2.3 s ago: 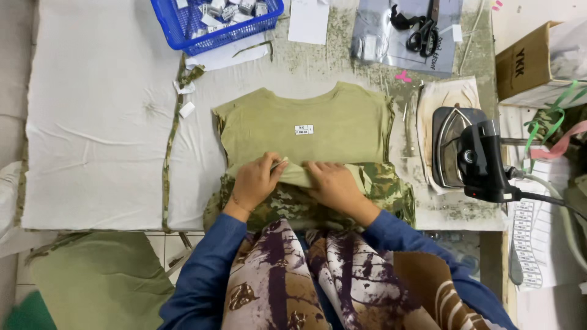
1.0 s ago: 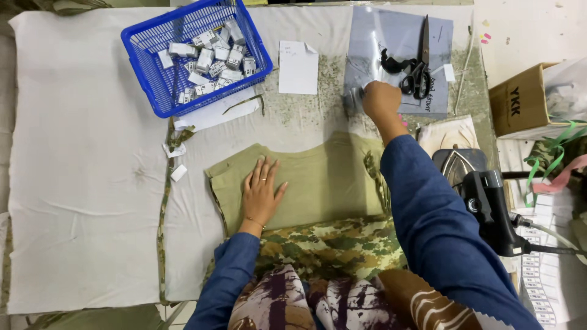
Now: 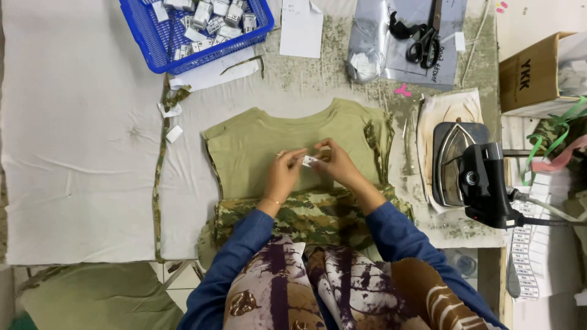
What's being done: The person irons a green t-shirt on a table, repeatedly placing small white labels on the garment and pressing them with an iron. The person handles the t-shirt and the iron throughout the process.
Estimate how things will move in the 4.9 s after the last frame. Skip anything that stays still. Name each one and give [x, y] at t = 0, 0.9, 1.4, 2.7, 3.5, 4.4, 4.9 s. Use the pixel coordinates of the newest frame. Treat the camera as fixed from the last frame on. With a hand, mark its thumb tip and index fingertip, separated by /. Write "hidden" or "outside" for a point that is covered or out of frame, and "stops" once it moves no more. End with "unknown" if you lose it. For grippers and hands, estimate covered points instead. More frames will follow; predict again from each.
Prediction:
black steam iron: [475, 179] [475, 179] [475, 179] [439, 161] [478, 180] stops
green t-shirt panel: hidden hidden hidden [308, 219] [306, 212] [303, 154] [301, 155]
left hand: [303, 159]/[306, 150] [292, 159]/[254, 133] [295, 157]/[262, 130] [242, 166]/[224, 149] [309, 214]/[306, 204] [242, 141]/[238, 138] [246, 126]/[233, 125]
right hand: [313, 166]/[313, 147] [310, 153]/[329, 144] [312, 154]/[330, 144] [429, 131]/[451, 123] [311, 224]/[319, 208] [365, 122]/[367, 118] [357, 115]/[363, 110]

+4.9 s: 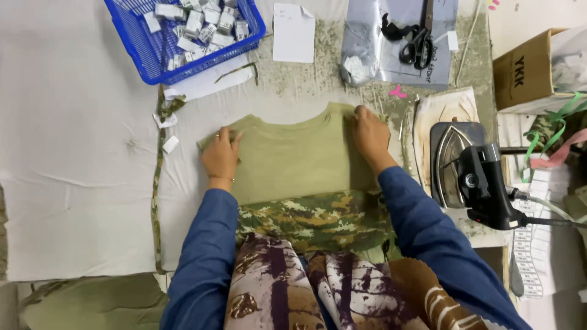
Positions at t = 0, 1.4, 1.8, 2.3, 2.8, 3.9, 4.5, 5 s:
black steam iron: [477, 180] [477, 180] [477, 180] [477, 180] [477, 180] [286, 165] [464, 178] [473, 181]
small white label: hidden [308, 141] [305, 179] [298, 157] [296, 157] hidden [295, 159] [295, 159]
left hand: [241, 134]/[228, 134] [316, 151]/[308, 140] [309, 181]/[302, 183] [288, 161]/[255, 137] [288, 163]/[257, 137] [223, 159]/[205, 149] [302, 221]/[301, 212] [318, 230]/[309, 217]
right hand: [352, 118]/[358, 113] [315, 143]/[312, 138] [313, 177]/[310, 170] [310, 156]/[321, 145] [307, 156]/[321, 147] [255, 179]/[257, 154] [462, 141]/[486, 147] [325, 218]/[328, 218]

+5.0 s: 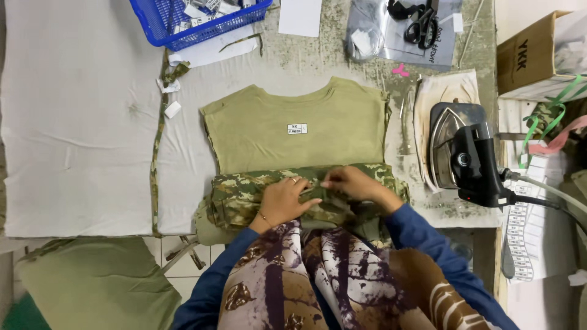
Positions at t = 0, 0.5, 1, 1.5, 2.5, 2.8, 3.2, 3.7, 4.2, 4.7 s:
green t-shirt panel: [305, 188] [300, 149] [296, 138] [295, 129] stops
small white label: hidden hidden hidden hidden [377, 30] [379, 31] [375, 36] [296, 130] stops
left hand: [316, 200]/[308, 187] [241, 147]/[235, 141] [243, 109]/[233, 110] [247, 115]/[221, 99] [271, 125]/[257, 102] [271, 125]/[256, 103] [270, 125]/[256, 104] [261, 127]/[237, 109] [284, 136]/[252, 105] [284, 134]/[258, 106]
right hand: [324, 188]/[327, 189] [366, 137]/[362, 127] [354, 105]/[353, 100] [356, 96]/[377, 75] [377, 29]/[387, 35] [382, 30]/[383, 32] [379, 33]/[375, 23] [308, 131]/[317, 122] [306, 132]/[316, 124] [303, 132]/[316, 125]

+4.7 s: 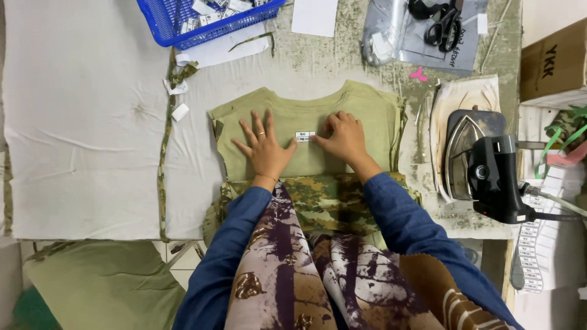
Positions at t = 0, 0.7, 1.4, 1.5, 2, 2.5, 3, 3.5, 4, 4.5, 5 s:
black steam iron: [486, 171] [466, 164] [383, 138] [420, 148] [490, 171] stops
green t-shirt panel: hidden hidden hidden hidden [312, 208] [311, 201] [311, 204] [307, 141] [305, 135] stops
left hand: [294, 141]/[268, 111] [236, 158]/[221, 142] [247, 157]/[235, 147] [256, 163]/[245, 150] [305, 228]/[306, 219] [315, 213]/[311, 203] [259, 212]/[263, 203] [247, 111]/[242, 108] [279, 130]/[265, 109] stops
right hand: [314, 139]/[328, 132] [458, 126]/[478, 128] [370, 119]/[387, 107] [409, 117]/[427, 108] [426, 153]/[450, 138] [317, 208]/[326, 205] [371, 206]/[362, 196] [364, 106]/[374, 103] [374, 52]/[385, 45] [383, 55]/[390, 47] [379, 56]/[386, 46]

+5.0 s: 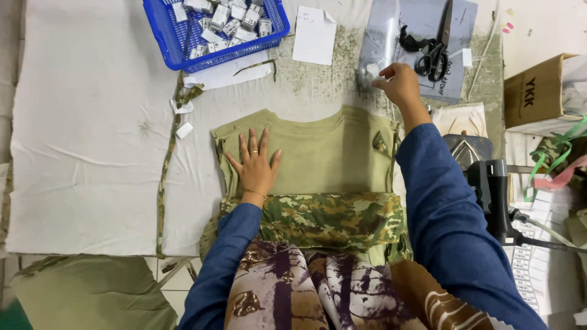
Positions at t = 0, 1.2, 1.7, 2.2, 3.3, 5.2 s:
small white label: hidden [368, 77] [316, 161] [316, 161] [311, 159] [305, 155]
small white label: hidden hidden [339, 108] [386, 73] hidden hidden
left hand: [279, 153]/[266, 132] [281, 152]/[267, 130] [280, 152]/[267, 131] [298, 160]/[290, 138] [302, 164]/[278, 137] unknown
right hand: [375, 86]/[382, 76] [374, 80]/[374, 79] [339, 124]/[339, 119] [378, 81]/[391, 59] [318, 164]/[320, 153] [310, 157]/[326, 152]

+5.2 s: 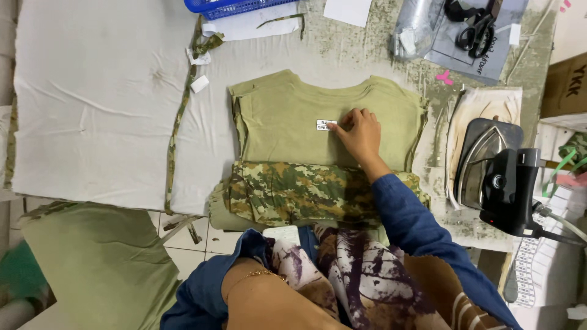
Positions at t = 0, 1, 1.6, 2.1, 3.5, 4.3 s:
black steam iron: [499, 182] [499, 182] [495, 179] [355, 130] [504, 187] [504, 187]
green t-shirt panel: hidden hidden hidden hidden [322, 188] [325, 126]
right hand: [330, 128]/[347, 124] [334, 127]/[350, 122] [512, 144]/[540, 158] [325, 132]/[334, 107] [340, 196]/[346, 197] [389, 109]/[391, 106]

